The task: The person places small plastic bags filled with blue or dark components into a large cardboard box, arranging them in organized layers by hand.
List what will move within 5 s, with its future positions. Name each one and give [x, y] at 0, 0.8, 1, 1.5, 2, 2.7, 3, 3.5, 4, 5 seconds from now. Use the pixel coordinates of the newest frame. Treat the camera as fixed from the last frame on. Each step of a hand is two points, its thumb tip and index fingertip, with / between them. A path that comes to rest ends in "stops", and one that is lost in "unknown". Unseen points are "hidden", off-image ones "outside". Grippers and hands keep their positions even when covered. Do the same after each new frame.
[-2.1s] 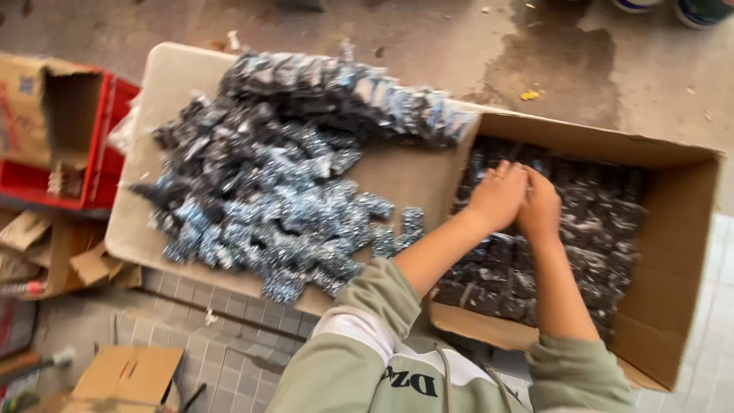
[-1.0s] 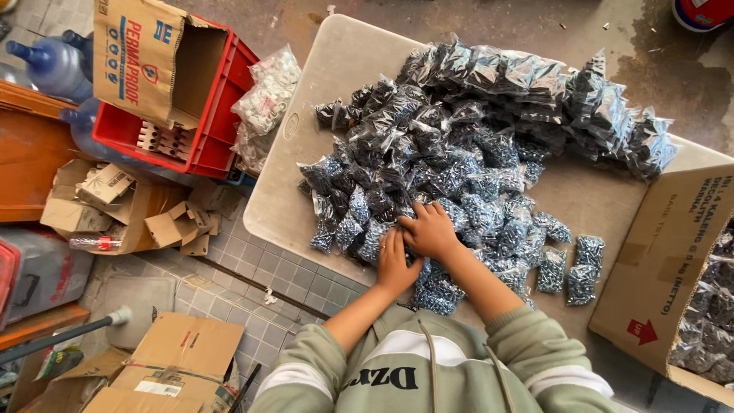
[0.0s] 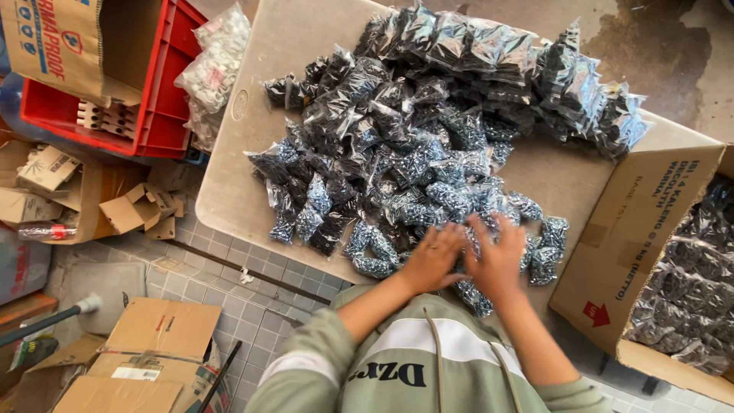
bundle of bags of dark components: hidden hidden hidden hidden [421, 224] [417, 220] [415, 221] [447, 238] [668, 287] outside
bunch of bags of blue components: [464, 218] [473, 206] [492, 202] [497, 195] [495, 187] stops
left hand: [465, 278]/[465, 240] [463, 234]/[468, 208] [485, 225]/[496, 204] [510, 219]/[525, 209] [473, 257]/[473, 220] [410, 244]/[387, 231] [403, 237]/[386, 230] [443, 233]/[428, 227] [659, 285]/[642, 260] outside
right hand: [468, 239]/[469, 217] [480, 242]/[470, 233] [505, 229]/[495, 224] [478, 255]/[488, 240] [472, 266]/[476, 248] [425, 223]/[438, 204] [413, 224]/[432, 217] [453, 249]/[470, 236] [672, 302]/[686, 289] outside

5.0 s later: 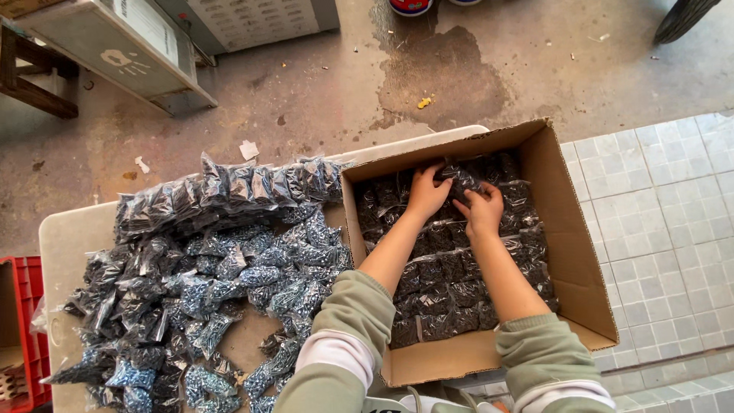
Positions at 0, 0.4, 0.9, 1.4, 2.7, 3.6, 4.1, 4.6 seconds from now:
bundle of bags of dark components: [461, 180] [451, 178] [447, 180] [431, 181] stops
bundle of bags of dark components: [274, 342] [274, 342] [274, 342] [274, 342] [249, 342] [405, 265] [495, 163] [494, 167]
left hand: [450, 180]/[441, 165] [436, 185]/[431, 173] [435, 201]/[437, 174] [325, 332]/[328, 317] [254, 352]/[245, 328] [391, 278]/[373, 252] [479, 170]/[457, 154] [471, 195]/[476, 171]
right hand: [468, 189]/[482, 183] [464, 175]/[471, 162] [470, 206]/[461, 168] [343, 319]/[321, 309] [258, 351]/[255, 330] [428, 263]/[432, 255] [508, 173]/[530, 154] [502, 205]/[506, 169]

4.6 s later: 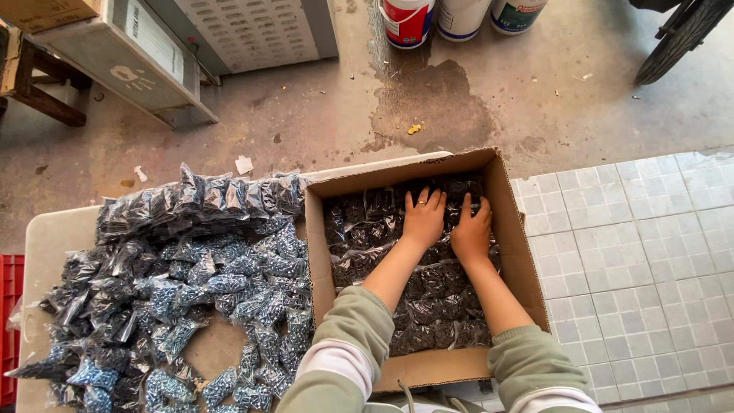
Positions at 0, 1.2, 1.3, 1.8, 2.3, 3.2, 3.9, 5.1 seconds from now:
small cluster of bags of blue components: [220, 388] [220, 388] [220, 388] [220, 388] [225, 393] [258, 365] [239, 367] [239, 367]
pair of bags of blue components: [169, 392] [169, 392] [169, 392] [169, 392] [169, 392] [169, 392] [164, 394] [184, 310]
left hand: [438, 216]/[443, 194] [443, 223]/[443, 194] [445, 228]/[442, 195] [274, 332]/[270, 307] outside/[211, 383] [257, 350]/[256, 337] outside/[149, 391] [203, 326]/[196, 313]
right hand: [466, 227]/[470, 193] [468, 220]/[475, 187] [468, 221]/[478, 192] [304, 347]/[295, 340] outside/[212, 385] [281, 382]/[254, 350] outside/[162, 398] [206, 318]/[221, 307]

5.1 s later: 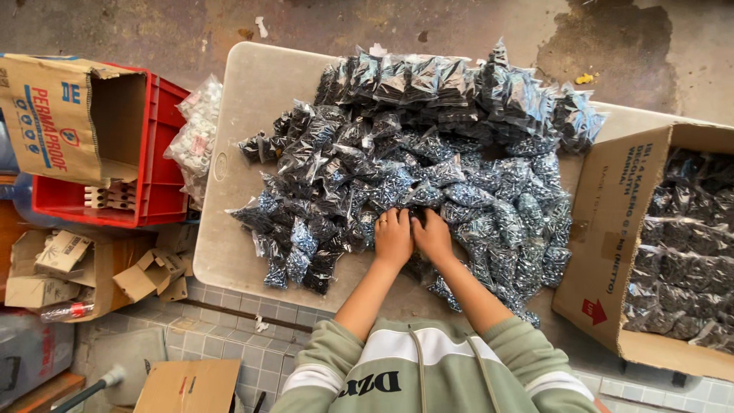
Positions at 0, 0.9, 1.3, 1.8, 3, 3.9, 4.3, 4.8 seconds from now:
bundle of bags of dark components: [420, 265] [419, 245] [430, 244] [428, 251] [473, 297] [691, 256] [655, 184] [657, 180]
pair of bags of blue components: [392, 203] [400, 229] stops
left hand: [407, 225]/[406, 211] [413, 230]/[399, 224] [427, 237]/[418, 242] [425, 237]/[424, 242] [449, 287]/[451, 276] [721, 274]/[671, 240] [660, 206]/[627, 176] [637, 202]/[635, 180]
right hand: [411, 219]/[419, 211] [427, 238]/[434, 233] [431, 256]/[434, 253] [423, 244]/[436, 234] [479, 316]/[494, 289] [697, 271]/[701, 254] [657, 196]/[666, 179] [667, 213]/[669, 182]

